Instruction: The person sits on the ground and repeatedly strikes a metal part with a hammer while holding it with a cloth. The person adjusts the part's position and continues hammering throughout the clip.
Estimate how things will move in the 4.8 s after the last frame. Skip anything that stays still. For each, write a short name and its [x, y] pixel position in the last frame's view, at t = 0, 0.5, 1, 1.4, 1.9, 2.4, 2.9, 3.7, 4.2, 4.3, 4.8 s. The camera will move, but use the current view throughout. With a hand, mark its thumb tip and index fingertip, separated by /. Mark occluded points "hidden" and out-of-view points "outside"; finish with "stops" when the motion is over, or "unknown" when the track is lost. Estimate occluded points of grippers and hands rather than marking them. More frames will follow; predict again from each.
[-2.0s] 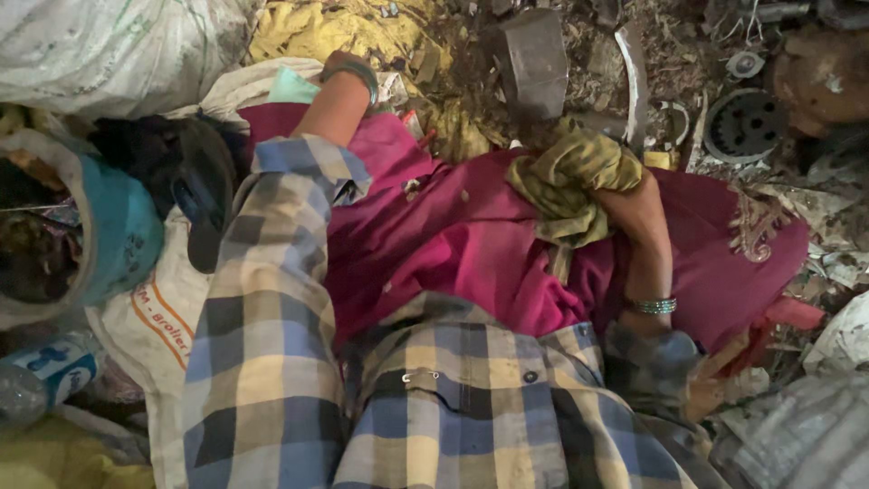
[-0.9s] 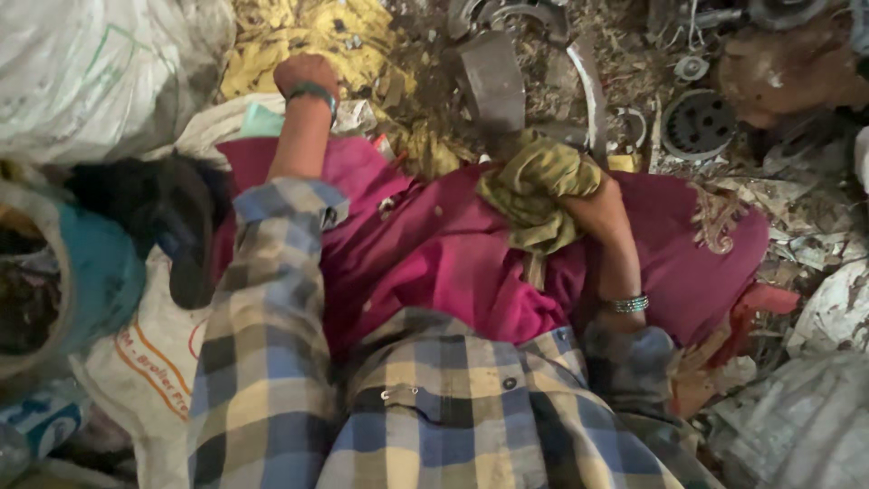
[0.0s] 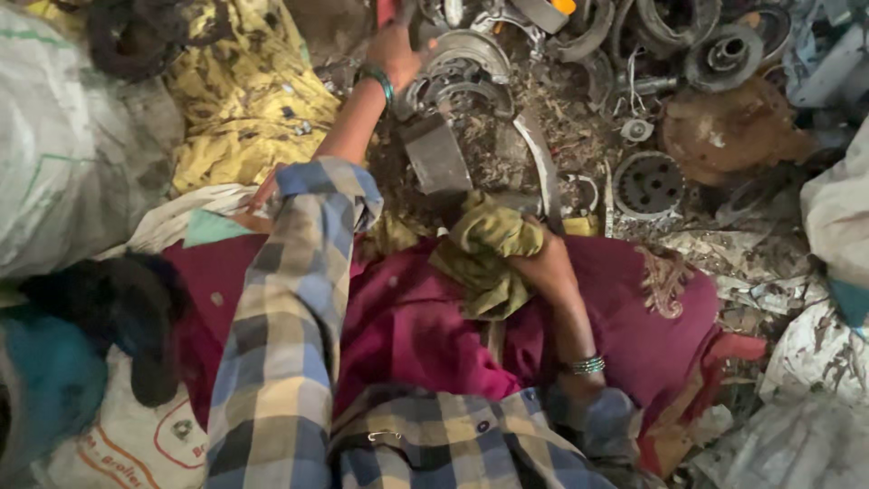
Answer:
olive green cloth: [489, 253] [483, 247] [482, 252] [481, 252] [473, 255] [474, 252] [472, 245] [434, 244] [479, 262] [485, 265] [498, 266]
curved metal lever part: [407, 98] [407, 98] [407, 98] [407, 98] [392, 92] [397, 92] [373, 50] [391, 153] [444, 188] [454, 191] [501, 242]
round grey metal ring: hidden hidden [360, 12] outside hidden hidden hidden hidden hidden hidden hidden
left hand: [432, 46]/[407, 15] [387, 15]/[390, 14] outside outside [385, 100]/[372, 87] [392, 86]/[375, 80] [349, 46]/[333, 41] [353, 159]/[383, 156] [423, 240]/[437, 212] [432, 244]/[443, 214] [444, 265]/[469, 261]
right hand: [505, 253]/[517, 215] [501, 254]/[512, 211] [498, 253]/[511, 211] [498, 256]/[512, 213] [496, 261]/[506, 216] [495, 259]/[507, 211] [492, 252]/[504, 206] [464, 281]/[467, 230] [464, 275]/[495, 248] [465, 274]/[502, 249] [477, 267]/[531, 248]

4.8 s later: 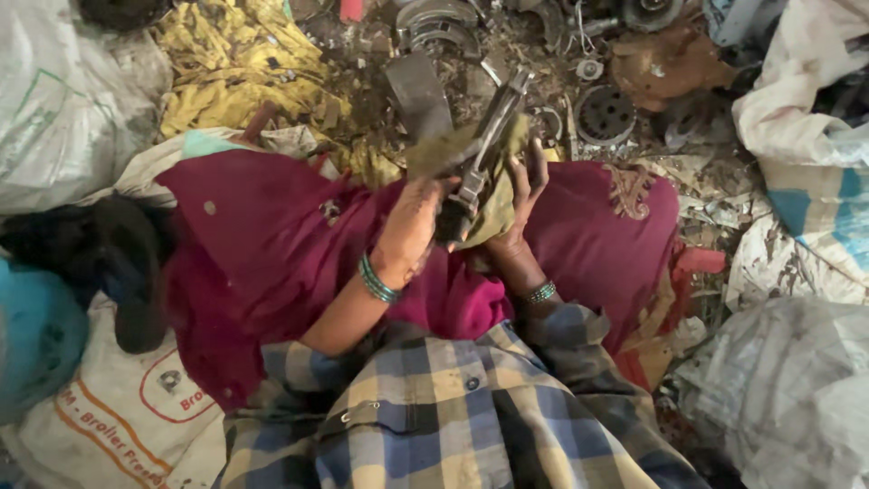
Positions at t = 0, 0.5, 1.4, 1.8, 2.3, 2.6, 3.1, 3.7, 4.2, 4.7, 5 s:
olive green cloth: [486, 183] [468, 176] [463, 186] [467, 181] [385, 173] [374, 154] [376, 157] [376, 149] [369, 147] [370, 151] [378, 148]
curved metal lever part: [486, 147] [504, 190] [491, 164] [490, 160] [370, 117] [369, 92] [377, 96] [369, 75] [370, 73] [372, 74] [384, 75]
wooden-handled hammer: hidden hidden hidden hidden [467, 197] [470, 190] [469, 196] [459, 227] stops
heavy grey metal block: [420, 96] [420, 96] [420, 96] [420, 96] [420, 96] [420, 96] [420, 96] [417, 78] [427, 81] [409, 76] [413, 73]
left hand: [434, 182]/[459, 180] [481, 195]/[499, 186] [440, 180]/[427, 170] [495, 223]/[449, 154] [366, 160]/[345, 133] [367, 123]/[343, 89] [373, 124]/[352, 94] [364, 110]/[344, 79] [362, 105]/[344, 75] [364, 107]/[347, 73] [375, 110]/[359, 71]
right hand: [467, 188]/[516, 159] [491, 187]/[507, 175] [450, 208]/[496, 166] [466, 193]/[487, 160] [455, 192]/[472, 153] [481, 176]/[493, 156] [466, 177]/[500, 138] [417, 103]/[443, 28] [430, 98]/[477, 44] [402, 117]/[432, 37] [396, 115]/[437, 38]

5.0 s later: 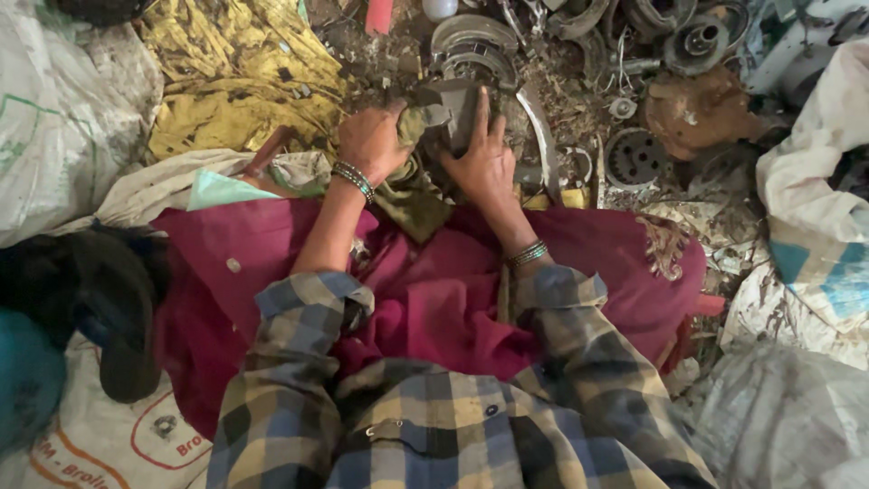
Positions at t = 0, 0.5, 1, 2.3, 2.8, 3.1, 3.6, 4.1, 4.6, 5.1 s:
olive green cloth: [411, 183] [416, 188] [415, 192] [412, 196] [414, 197] [418, 202] [426, 207] [428, 217] [430, 210] [431, 210]
curved metal lever part: [430, 115] [424, 101] [432, 116] [436, 130] [436, 132] [438, 131] [431, 130] [440, 137] [445, 126] [441, 132]
wooden-handled hammer: [505, 283] [505, 283] [514, 236] [519, 233] [528, 220] [588, 207] [628, 199] [500, 215] [600, 251] [712, 275]
heavy grey metal block: [455, 114] [451, 113] [463, 140] stops
left hand: [413, 146]/[402, 106] [406, 144]/[400, 111] [408, 149]/[402, 132] [399, 132]/[399, 127] [400, 140]/[399, 136] [401, 146]/[401, 141] [408, 138]/[409, 141] [404, 137]/[401, 142] [411, 133]/[410, 134] [414, 139]/[414, 140]
right hand: [433, 153]/[488, 88] [433, 160]/[493, 88] [504, 235]/[533, 210] [503, 229]/[503, 229] [503, 236]/[523, 215] [530, 230]/[569, 196] [594, 219]/[613, 194] [517, 199]/[537, 178] [549, 182]/[584, 151] [778, 159]/[862, 145]

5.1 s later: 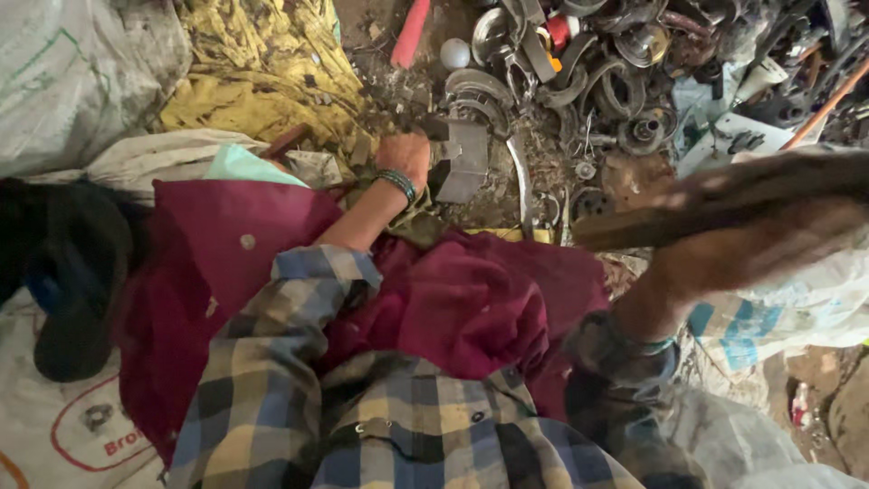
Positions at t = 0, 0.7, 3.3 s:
wooden-handled hammer: [747, 197] [761, 190] [759, 183]
right hand: [739, 178]/[797, 167] [758, 174]/[798, 156] [764, 176]/[797, 156]

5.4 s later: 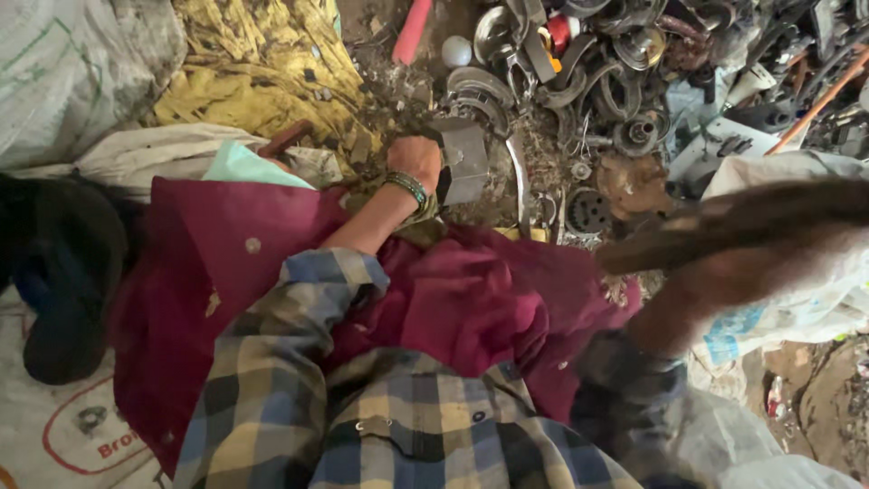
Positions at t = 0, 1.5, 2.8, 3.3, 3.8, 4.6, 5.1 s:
olive green cloth: [424, 217] [426, 214] [406, 171] [409, 171] [414, 180] [429, 192] [427, 201]
curved metal lever part: [445, 152] [446, 144] [439, 138] [441, 135] [441, 140] stops
wooden-handled hammer: [754, 217] [746, 235] [504, 242] [503, 240] [503, 242] [527, 220] [737, 187]
left hand: [426, 153]/[424, 156] [422, 153]/[420, 154] [406, 141]/[400, 107] [408, 120]/[390, 93] [415, 174]/[409, 108] [420, 171]/[411, 144] [417, 165]/[412, 139]
right hand: [690, 211]/[775, 216] [644, 191]/[672, 190] [507, 238]/[497, 256] [504, 237]/[493, 249] [503, 236]/[493, 252] [506, 241]/[520, 232] [576, 206]/[593, 190]

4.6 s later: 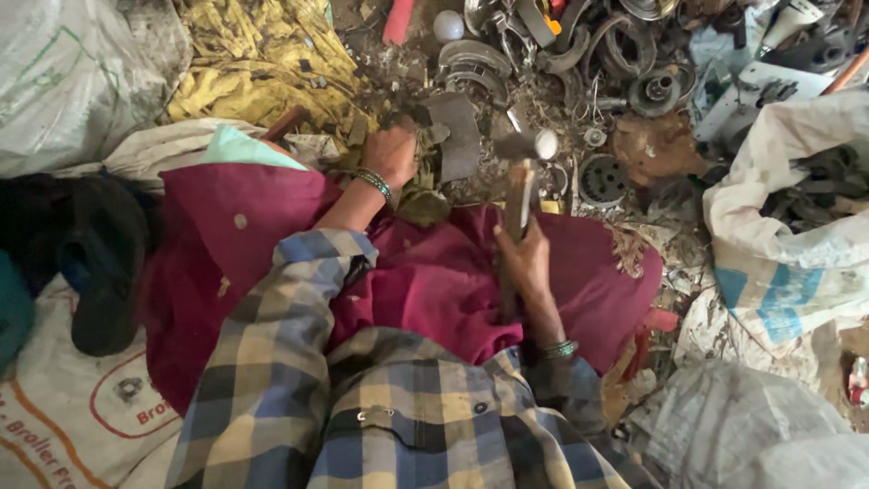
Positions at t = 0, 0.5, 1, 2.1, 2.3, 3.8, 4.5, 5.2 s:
olive green cloth: [422, 183] [422, 193] [417, 202] [420, 202] [418, 202] [418, 199] stops
wooden-handled hammer: [519, 204] [717, 146] [706, 118] [509, 170] [624, 107] [735, 145] [745, 150] [741, 156]
left hand: [412, 163]/[401, 136] [408, 157]/[402, 132] [406, 143]/[401, 136] stops
right hand: [498, 227]/[513, 216] [552, 181]/[571, 164] [664, 168]/[645, 155] [502, 192]/[520, 192] [589, 157]/[587, 157] [718, 132]/[752, 101] [665, 132]/[733, 125] [681, 143]/[719, 130]

